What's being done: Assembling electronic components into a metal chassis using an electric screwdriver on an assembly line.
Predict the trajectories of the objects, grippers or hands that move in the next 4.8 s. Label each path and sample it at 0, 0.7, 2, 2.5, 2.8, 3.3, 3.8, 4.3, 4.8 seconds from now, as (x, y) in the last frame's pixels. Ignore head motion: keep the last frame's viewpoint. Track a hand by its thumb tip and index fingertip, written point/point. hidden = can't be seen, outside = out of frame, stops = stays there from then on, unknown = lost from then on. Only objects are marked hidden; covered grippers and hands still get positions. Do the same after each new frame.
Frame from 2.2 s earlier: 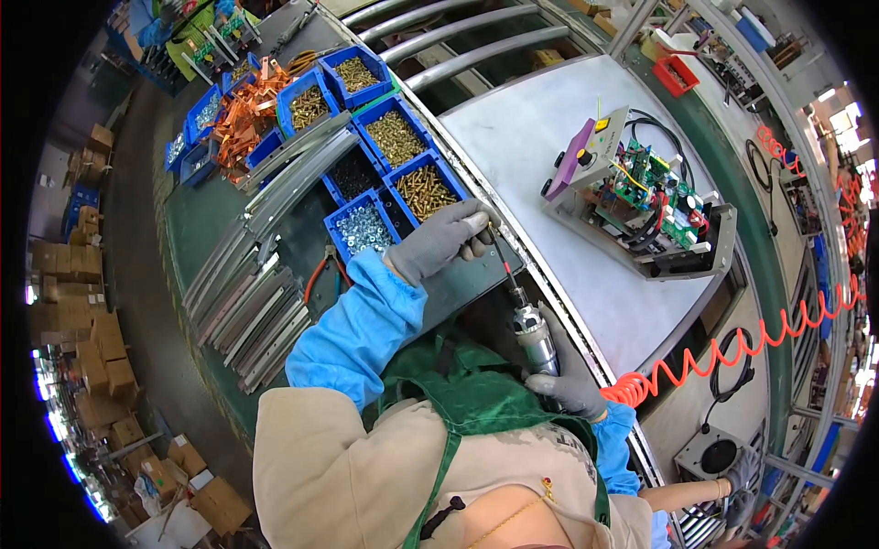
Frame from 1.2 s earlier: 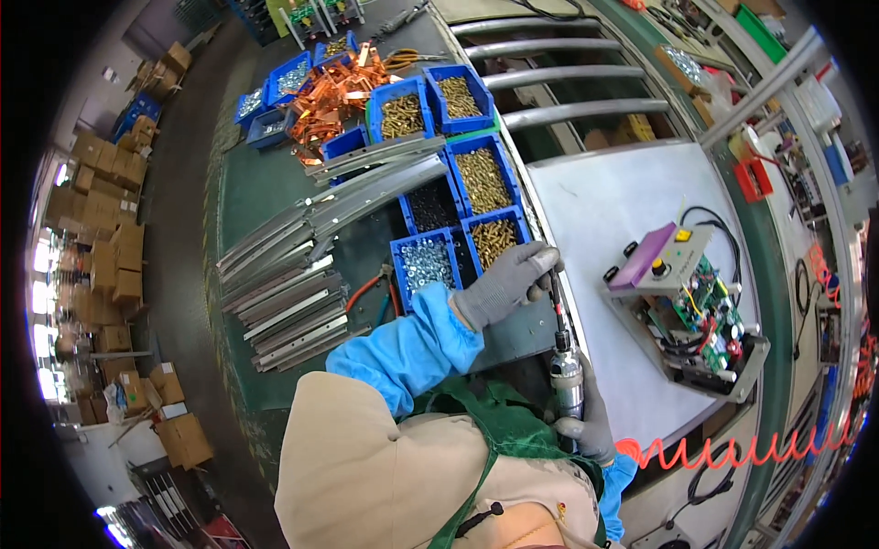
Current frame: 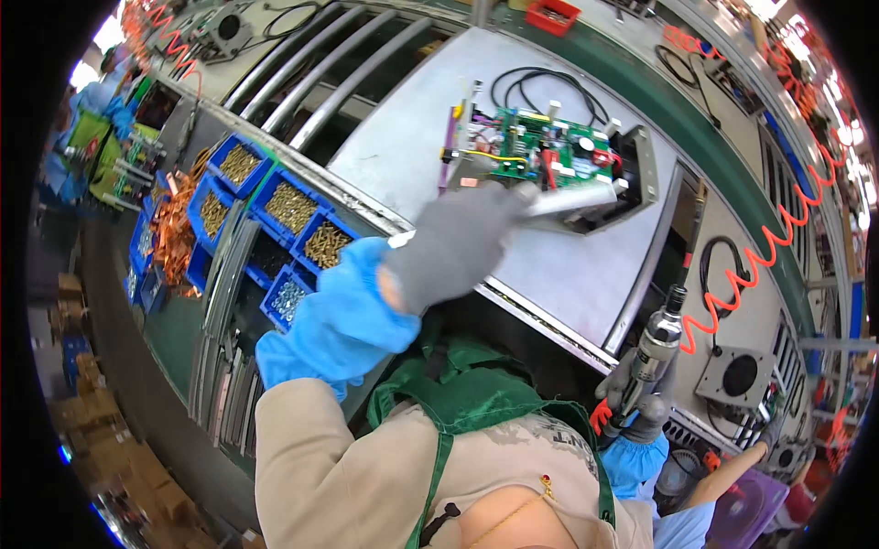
silver powered screwdriver: (658, 342) (672, 360) (656, 356) (651, 351) (650, 350) (618, 340) (607, 321) (618, 304) (621, 303)
long metal support bar: (529, 209) (467, 116) (562, 168) (561, 165) (559, 161) (557, 164) (557, 163) (549, 159) (548, 156)
brass screw: (702, 191) (726, 233) (704, 223) (685, 224) (676, 228) (627, 213) (620, 197) hidden hidden
left hand: (485, 217)/(502, 186) (491, 120)/(504, 102) (580, 176)/(590, 167) (577, 174)/(586, 163) (577, 170)/(582, 157) (572, 172)/(577, 160) (574, 175)/(580, 162) (569, 173)/(580, 159) (298, 283)/(292, 275)
right hand: (647, 398)/(649, 331) (666, 409)/(670, 345) (651, 410)/(651, 345) (657, 402)/(645, 339) (661, 399)/(650, 332) (612, 383)/(625, 318) (600, 358)/(617, 298) (645, 340)/(626, 292) (638, 332)/(636, 285)

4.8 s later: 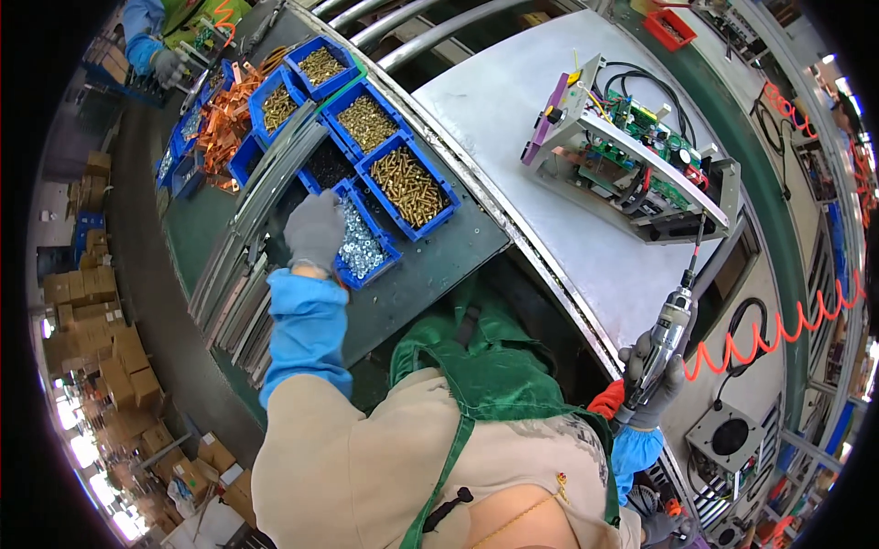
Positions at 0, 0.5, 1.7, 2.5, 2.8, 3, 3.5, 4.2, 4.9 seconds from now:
silver powered screwdriver: (670, 324) (664, 322) (663, 322) (667, 322) (666, 320) (667, 317) (667, 328) (581, 332) (570, 344)
long metal support bar: (646, 154) (646, 154) (651, 181) (650, 169) (651, 169) (652, 165) stops
left hand: (349, 202)/(345, 192) (347, 224)/(340, 213) (694, 192)/(702, 196) (693, 206)/(706, 202) (688, 202)/(713, 193) (685, 207)/(712, 199) (648, 204)/(676, 179) (457, 180)/(458, 172) (536, 200)/(543, 185)
right hand: (678, 357)/(687, 311) (673, 357)/(679, 308) (668, 359)/(668, 315) (675, 360)/(677, 317) (670, 354)/(675, 315) (669, 353)/(676, 312) (684, 366)/(661, 320) (584, 382)/(586, 311) (565, 396)/(574, 313)

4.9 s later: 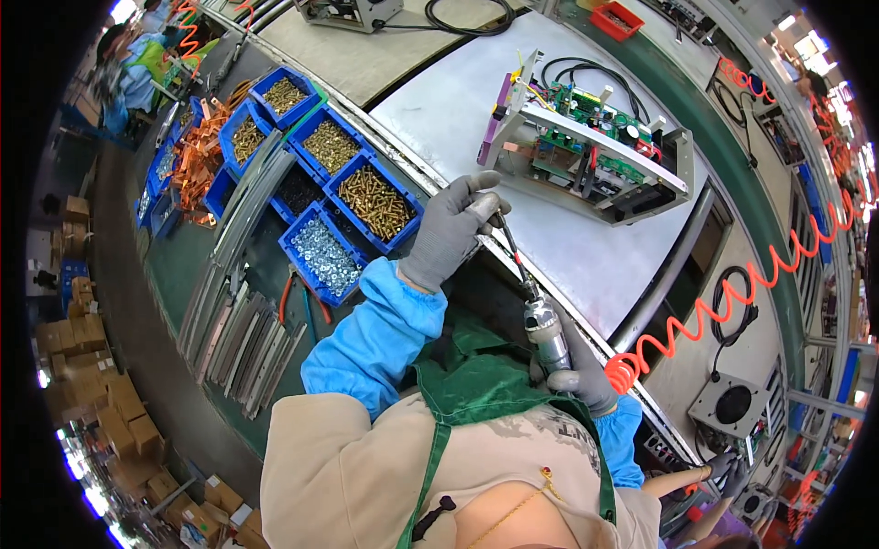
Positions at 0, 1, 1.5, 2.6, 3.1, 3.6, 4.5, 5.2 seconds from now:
silver powered screwdriver: (545, 332) (576, 318) (599, 298) (598, 241) (588, 307) (564, 316) (570, 345) (564, 348)
brass screw: (494, 210) (554, 183) (607, 165) hidden hidden hidden hidden hidden
left hand: (491, 198)/(497, 184) (316, 222)/(309, 218) (547, 184)/(559, 179) (598, 145)/(598, 137) (551, 221)/(555, 211) (443, 259)/(448, 253) (352, 158)/(344, 148) (555, 193)/(553, 207)
right hand: (548, 382)/(546, 303) (571, 371)/(580, 293) (590, 346)/(610, 280) (611, 237)/(599, 224) (593, 325)/(602, 288) (566, 343)/(580, 303) (553, 367)/(581, 319) (546, 386)/(572, 316)

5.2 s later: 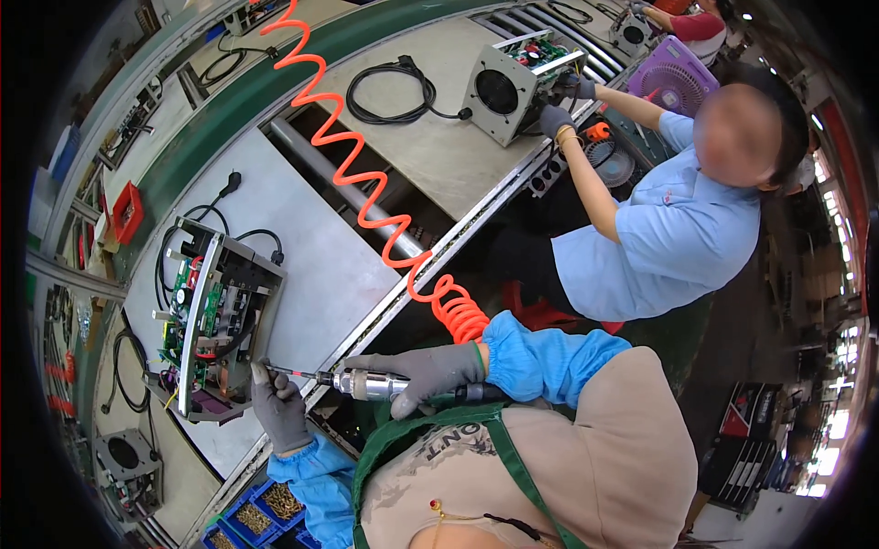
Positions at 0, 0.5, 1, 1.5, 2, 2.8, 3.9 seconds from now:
silver powered screwdriver: (374, 386) (366, 391) (336, 365) (313, 370) (303, 373) (279, 395) (293, 374)
metal chassis with circuit boards: (217, 323) (217, 323) (205, 315) (208, 314) (207, 314) (204, 322) (195, 355)
long metal support bar: (195, 321) (195, 321) (196, 319) (199, 315) (202, 311) (204, 316) (206, 306)
brass screw: (265, 365) (242, 352) (215, 335) (200, 344) (197, 349) hidden hidden
left hand: (248, 365)/(263, 359) (253, 364)/(261, 357) (203, 348)/(182, 334) (207, 341)/(189, 325) (212, 334)/(193, 324) (209, 332)/(191, 322) (218, 377)/(187, 366)
right hand: (403, 419)/(350, 363) (396, 419)/(345, 370) (373, 400)/(331, 334) (345, 405)/(307, 337) (328, 412)/(298, 338) (310, 426)/(254, 372) (300, 379)/(282, 337)

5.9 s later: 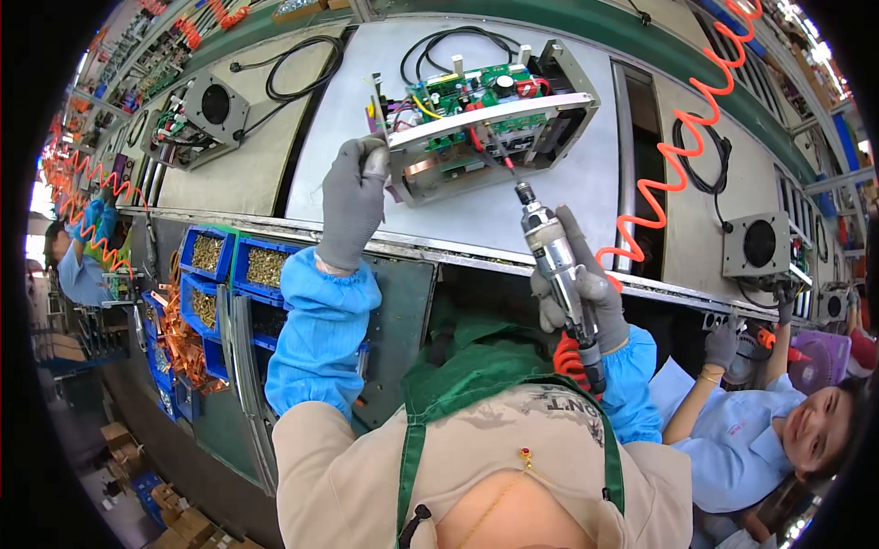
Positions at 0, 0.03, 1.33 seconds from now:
metal chassis with circuit boards: (481, 121) (483, 121) (512, 124)
long metal support bar: (489, 113) (489, 113) (517, 120)
left hand: (380, 148)/(381, 144) (382, 149)/(384, 146) (497, 120)/(500, 114)

